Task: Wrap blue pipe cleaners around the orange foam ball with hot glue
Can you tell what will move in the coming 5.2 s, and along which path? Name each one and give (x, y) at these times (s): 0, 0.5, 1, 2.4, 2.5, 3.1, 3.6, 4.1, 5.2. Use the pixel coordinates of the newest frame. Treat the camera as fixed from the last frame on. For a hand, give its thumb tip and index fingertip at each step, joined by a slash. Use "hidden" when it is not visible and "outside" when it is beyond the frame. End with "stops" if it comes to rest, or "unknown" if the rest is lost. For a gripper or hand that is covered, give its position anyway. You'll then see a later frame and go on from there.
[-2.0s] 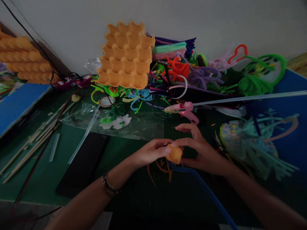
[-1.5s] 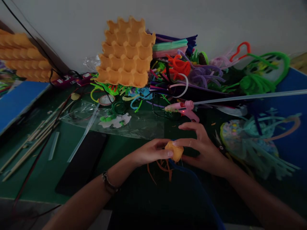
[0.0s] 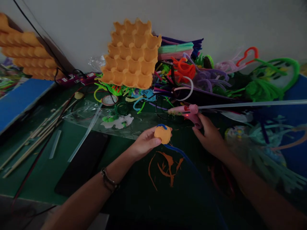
orange foam ball: (163, 134) (160, 128) (162, 130) (161, 132) (161, 132) (163, 134) (164, 137) (166, 140) (169, 146)
blue pipe cleaner: (194, 169) (188, 167) (193, 167) (188, 170) (189, 170) (186, 172) (187, 171) (187, 175) (188, 179)
pink hot glue gun: (189, 112) (223, 103) (213, 121) (211, 122) (211, 121) (215, 119) (218, 118) (218, 117) (207, 113)
left hand: (163, 140)/(171, 133) (156, 130)/(167, 128) (158, 132)/(167, 128) (156, 134)/(170, 131) (156, 134)/(170, 131) (158, 137)/(170, 133) (161, 141)/(171, 136) (164, 145)/(176, 142) (169, 153)/(180, 147)
right hand: (193, 125)/(192, 111) (219, 118)/(220, 114) (198, 132)/(223, 139) (207, 130)/(225, 141) (207, 130)/(225, 141) (210, 129)/(227, 140) (212, 129)/(229, 139) (211, 130)/(229, 138) (209, 126)/(211, 121)

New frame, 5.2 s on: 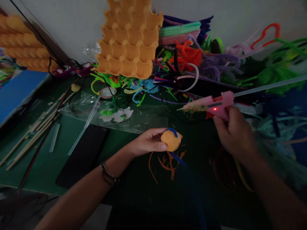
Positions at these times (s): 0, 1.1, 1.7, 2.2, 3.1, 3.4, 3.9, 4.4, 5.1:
orange foam ball: (171, 140) (163, 122) (161, 126) (160, 128) (165, 140) (172, 154) (175, 163) (176, 167) (175, 167)
blue pipe cleaner: (191, 176) (194, 146) (199, 140) (195, 127) (202, 125) (201, 127) (200, 137) (194, 144) (180, 162)
pink hot glue gun: (213, 105) (202, 108) stops
left hand: (170, 148)/(182, 141) (165, 129)/(170, 121) (160, 132)/(172, 122) (156, 135)/(171, 127) (163, 149)/(178, 144) (170, 169)/(185, 153) (176, 186)/(187, 167) (178, 188)/(186, 169) (176, 185)/(183, 167)
right hand: (215, 118)/(217, 113) (181, 150)/(183, 127) (179, 133)/(175, 135) (172, 129)/(172, 134) (177, 128)/(179, 127) (179, 131)/(180, 132) (177, 144)/(179, 145) (178, 151)/(179, 152) (174, 155)/(183, 157)

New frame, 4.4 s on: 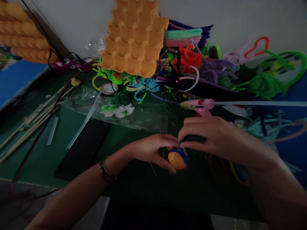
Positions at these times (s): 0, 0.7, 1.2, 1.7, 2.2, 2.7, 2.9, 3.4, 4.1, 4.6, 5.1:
orange foam ball: (177, 159) (175, 160) (173, 159) (173, 147) (173, 141) (173, 144) (173, 147) (172, 149) (170, 134) (168, 131) (171, 135)
blue pipe cleaner: (194, 138) (180, 155) (178, 154) (183, 140) (183, 135) (184, 139) (183, 143) (180, 147) (198, 118) (199, 105) (180, 118)
left hand: (179, 177)/(185, 161) (176, 176)/(183, 160) (172, 175)/(182, 158) (177, 161)/(182, 146) (175, 148)/(178, 139) (175, 154)/(179, 143) (174, 160)/(181, 144) (175, 164)/(181, 147) (179, 146)/(171, 132) (176, 142)/(167, 129) (180, 148)/(170, 133)
right hand: (180, 144)/(180, 145) (175, 149)/(183, 150) (175, 147)/(181, 150) (181, 133)/(185, 136) (183, 133)/(180, 132) (185, 141)/(184, 138) (184, 143)/(183, 142) (180, 144)/(181, 145) (190, 123)/(181, 118) (186, 130)/(173, 128) (182, 130)/(177, 133)

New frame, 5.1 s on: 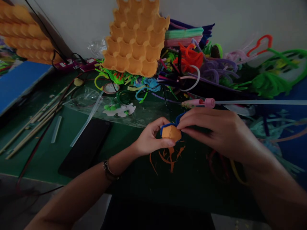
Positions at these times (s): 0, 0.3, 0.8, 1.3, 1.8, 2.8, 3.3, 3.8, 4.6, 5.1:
orange foam ball: (171, 134) (173, 136) (171, 134) (172, 138) (172, 138) (170, 138) (167, 127) (169, 129) (172, 137) (174, 141)
blue pipe cleaner: (180, 117) (180, 122) (171, 126) (173, 129) (176, 130) (185, 124) (215, 110) (220, 121) (228, 148) (230, 161)
left hand: (180, 147)/(170, 131) (184, 150)/(173, 134) (180, 149)/(171, 131) (179, 151)/(173, 136) (177, 151)/(172, 136) (173, 148)/(172, 135) (166, 128)/(173, 128) (167, 133)/(177, 126) (170, 142)/(182, 137) (174, 149)/(182, 143)
right hand: (182, 129)/(177, 132) (183, 134)/(179, 134) (183, 130)/(177, 132) (184, 130)/(179, 137) (185, 128)/(180, 135) (197, 123)/(194, 131) (194, 136)/(195, 141) (186, 131)/(182, 125) (187, 139)/(188, 136) (188, 138)/(189, 142)

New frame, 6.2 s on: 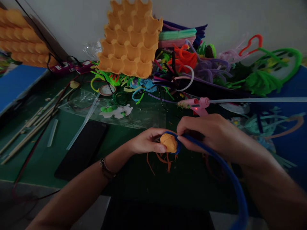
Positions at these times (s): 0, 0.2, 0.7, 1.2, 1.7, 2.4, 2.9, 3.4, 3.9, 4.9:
orange foam ball: (169, 142) (167, 141) (167, 140) (169, 141) (167, 138) (168, 140) (171, 147) (172, 151) (169, 151) (171, 128)
blue pipe cleaner: (221, 160) (224, 159) (222, 163) (212, 170) (215, 165) (185, 177) (208, 168) (229, 127) (228, 111) (226, 121)
left hand: (168, 151)/(176, 142) (166, 148)/(175, 141) (166, 148)/(178, 140) (169, 149)/(179, 141) (167, 142)/(175, 138) (168, 146)/(177, 138) (171, 160)/(181, 145) (171, 164)/(180, 152) (167, 164)/(181, 150) (167, 123)/(177, 119)
right hand: (178, 135)/(181, 142) (180, 137)/(181, 138) (179, 136)/(181, 138) (181, 134)/(187, 145) (184, 134)/(180, 134) (184, 136)/(184, 143) (184, 141)/(186, 148) (173, 141)/(181, 144) (174, 141)/(179, 141) (186, 114)/(192, 124)

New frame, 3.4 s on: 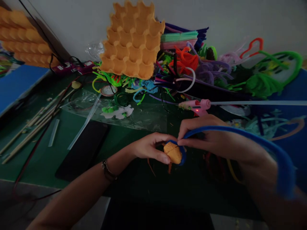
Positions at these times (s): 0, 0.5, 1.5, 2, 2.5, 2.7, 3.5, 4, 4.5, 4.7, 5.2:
orange foam ball: (173, 153) (170, 153) (172, 129) (173, 132) (172, 132) (171, 131) (168, 125) (168, 126) (171, 130) (170, 128) (167, 122)
blue pipe cleaner: (230, 130) (229, 114) (228, 123) (211, 139) (213, 142) (212, 145) (190, 169) (175, 158) (177, 159) (177, 157) (176, 152)
pink hot glue gun: (199, 106) (199, 106) (199, 106) (199, 106) (199, 106) (199, 106) (199, 106) (199, 106) (197, 107) (212, 102) (228, 116)
left hand: (173, 166)/(181, 153) (168, 165)/(182, 151) (168, 124)/(178, 121) (176, 138)/(175, 121) (176, 139)/(178, 124) (175, 137)/(177, 122) (168, 132)/(174, 114) (168, 133)/(172, 114) (171, 139)/(177, 117) (169, 134)/(174, 115) (168, 129)/(169, 115)
right hand: (175, 143)/(182, 146) (176, 142)/(181, 142) (188, 116)/(194, 126) (178, 122)/(182, 131) (179, 124)/(184, 132) (177, 125)/(182, 134) (172, 141)/(177, 149) (197, 135)/(212, 143) (200, 117)/(199, 113) (209, 115)/(211, 113) (204, 126)/(230, 137)

